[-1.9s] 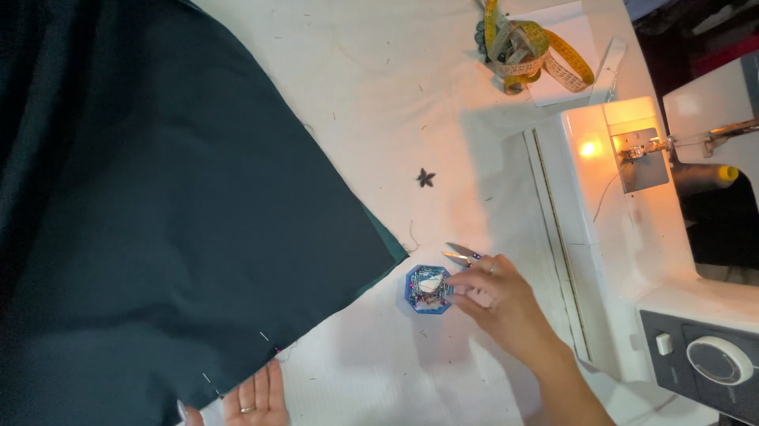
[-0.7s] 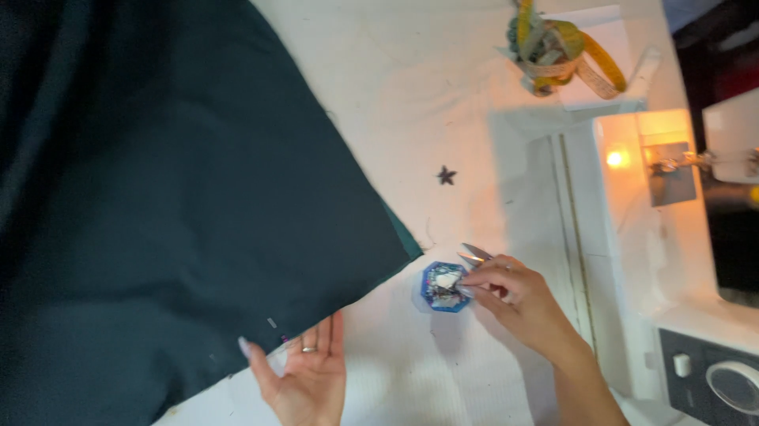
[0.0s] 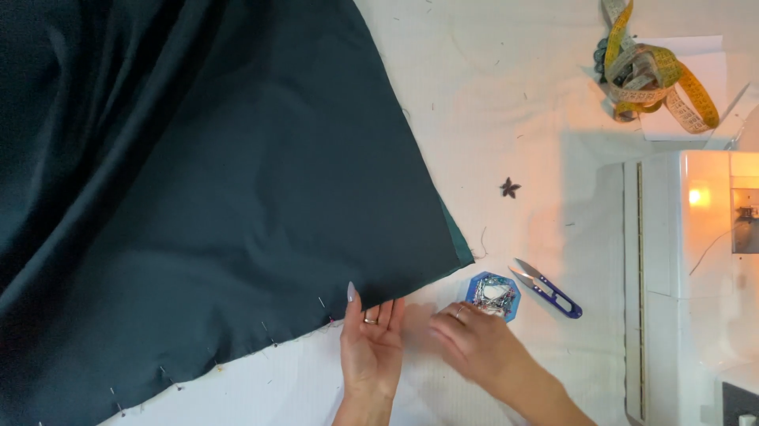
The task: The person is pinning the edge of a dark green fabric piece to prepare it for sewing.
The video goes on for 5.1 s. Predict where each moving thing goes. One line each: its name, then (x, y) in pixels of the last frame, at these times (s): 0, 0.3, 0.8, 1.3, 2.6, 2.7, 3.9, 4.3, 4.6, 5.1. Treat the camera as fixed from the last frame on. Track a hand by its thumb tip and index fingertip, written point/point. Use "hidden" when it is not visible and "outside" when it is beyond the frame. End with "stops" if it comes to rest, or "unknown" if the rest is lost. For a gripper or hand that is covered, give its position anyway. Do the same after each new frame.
dark green fabric: (219, 189) (218, 188) (215, 185) (213, 182) (212, 161) (213, 158) (223, 146) (262, 132) (290, 141) (291, 145)
straight sewing pin: hidden hidden (394, 280) (392, 283) (397, 294) (396, 294) (392, 296) (394, 288) stops
left hand: (350, 290)/(366, 279) (361, 287)/(372, 276) (366, 286)/(383, 278) (366, 286)/(386, 279) (366, 285)/(379, 288) (366, 285)/(381, 293) (384, 277)/(385, 285) (397, 275)/(406, 266) (415, 265)/(421, 257) (417, 264)/(426, 254)
right hand: (434, 333)/(433, 324) (437, 319)/(428, 312) (409, 280)/(399, 275) (408, 282)/(398, 280) (404, 302)/(406, 300) (404, 305)/(404, 306) (401, 296)/(401, 298) (552, 261)/(543, 252) (548, 302)/(538, 292) (503, 309)/(494, 298)

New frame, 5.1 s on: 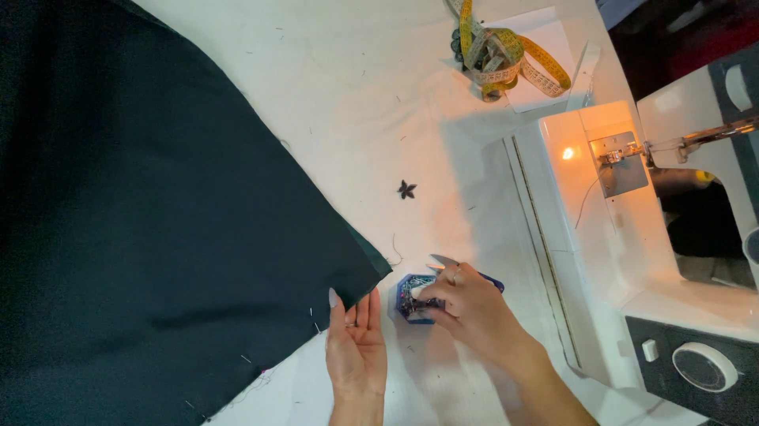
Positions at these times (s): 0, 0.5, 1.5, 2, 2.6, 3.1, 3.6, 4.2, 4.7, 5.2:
dark green fabric: (152, 215) (150, 218) (133, 232) (119, 243) (106, 256) (105, 254) (105, 251) (102, 253) (93, 251) (94, 245)
straight sewing pin: hidden hidden hidden hidden (422, 273) (371, 275) (368, 274) (364, 287) (363, 289) (371, 289)
left hand: (327, 296)/(339, 280) (328, 297)/(340, 281) (326, 297)/(334, 281) (322, 296)/(335, 280) (333, 294)/(347, 281) (343, 286)/(360, 279) (350, 285)/(366, 283) (354, 287)/(366, 281) (352, 286)/(363, 291) (350, 286)/(366, 285)
right hand: (428, 311)/(417, 302) (430, 311)/(421, 302) (441, 297)/(434, 282) (450, 293)/(437, 288) (437, 284)/(435, 269) (381, 282)/(382, 272) (378, 281)/(377, 274) (372, 289)/(373, 288) (371, 292)/(370, 293) (380, 293)/(385, 290)

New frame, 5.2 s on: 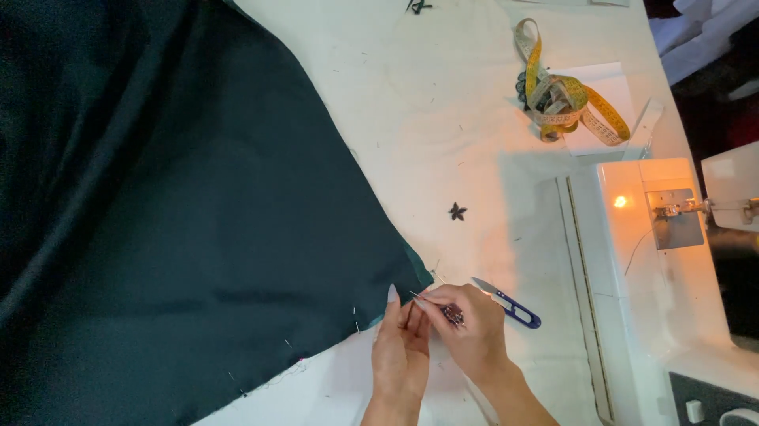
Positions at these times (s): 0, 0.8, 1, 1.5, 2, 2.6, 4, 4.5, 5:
dark green fabric: (186, 213) (186, 212) (186, 212) (183, 211) (184, 206) (186, 193) (154, 204) stops
blue octagonal pin box: (453, 315) (453, 315) (453, 315) (453, 315) (453, 315) (453, 315) (485, 343) (488, 393) (484, 395)
left hand: (393, 290)/(407, 292) (403, 281)/(412, 288) (400, 282)/(409, 291) (396, 284)/(414, 286) (395, 280)/(420, 281) (407, 280)/(425, 287) (438, 330)/(436, 314) (448, 318)/(438, 316) (422, 348)/(418, 365)
right hand: (422, 301)/(427, 298) (424, 307)/(425, 304) (424, 304)/(421, 297) (419, 299)/(419, 299) (421, 297)/(428, 294) (432, 278)/(429, 260) (483, 327)/(482, 316) (509, 401)/(507, 385) (509, 410)/(505, 392)

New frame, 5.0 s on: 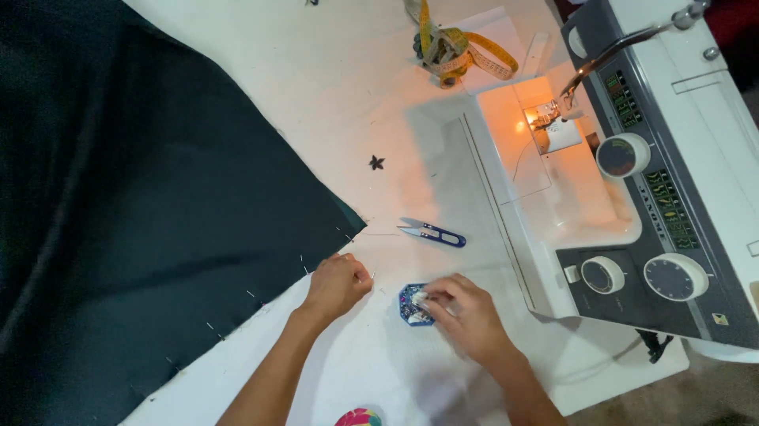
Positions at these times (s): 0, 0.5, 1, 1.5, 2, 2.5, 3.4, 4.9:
blue octagonal pin box: (419, 305) (419, 305) (418, 306) (419, 306) (427, 299) (430, 299) (389, 125) (270, 178)
blue thread snips: (433, 233) (433, 233) (433, 233) (433, 235) (486, 278) (482, 270) stops
left hand: (361, 279)/(360, 293) (363, 294)/(364, 293) (403, 331)/(397, 294) (408, 343)/(401, 304) outside outside (190, 408)/(137, 396) (188, 425)/(160, 400)
right hand: (424, 306)/(422, 294) (371, 287)/(372, 281) (427, 298)/(424, 300) (440, 257)/(442, 250) (487, 310)/(493, 295) (423, 316)/(436, 272) (387, 137)/(407, 104) (125, 335)/(133, 334)

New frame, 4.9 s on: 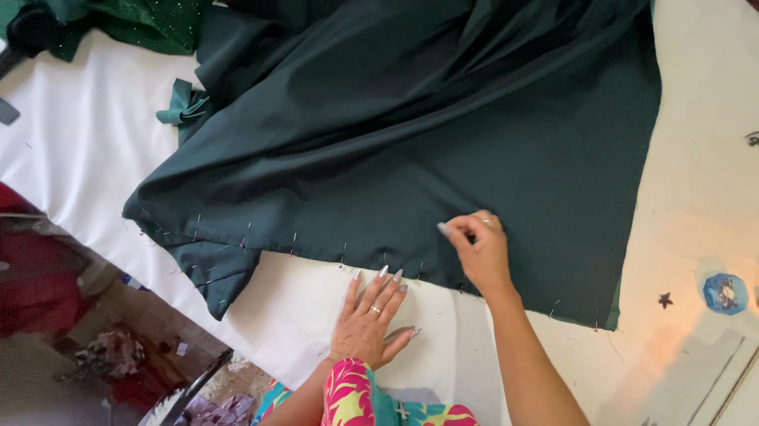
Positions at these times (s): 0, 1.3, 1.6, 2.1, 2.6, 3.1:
left hand: (416, 331)/(406, 288) (417, 328)/(406, 285) (417, 328)/(407, 285) (414, 327)/(405, 286) (407, 327)/(405, 292) (285, 256)/(277, 247)
right hand: (445, 228)/(446, 232) (449, 277)/(449, 272) (465, 274)/(465, 279) (447, 274)/(448, 276) (469, 303)/(471, 295) (447, 325)/(448, 319)

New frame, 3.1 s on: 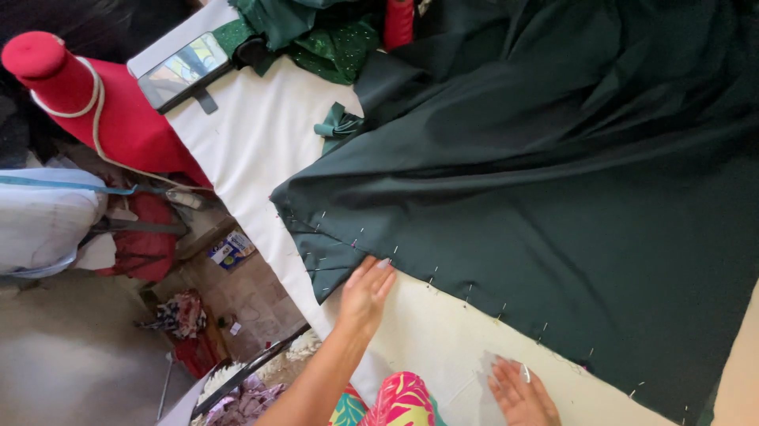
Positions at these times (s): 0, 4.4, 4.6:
dark green fabric: (546, 195) (546, 195) (557, 210)
left hand: (385, 265)/(375, 256) (413, 299)/(417, 300) (482, 335)/(463, 330)
right hand: (517, 372)/(516, 368) outside outside

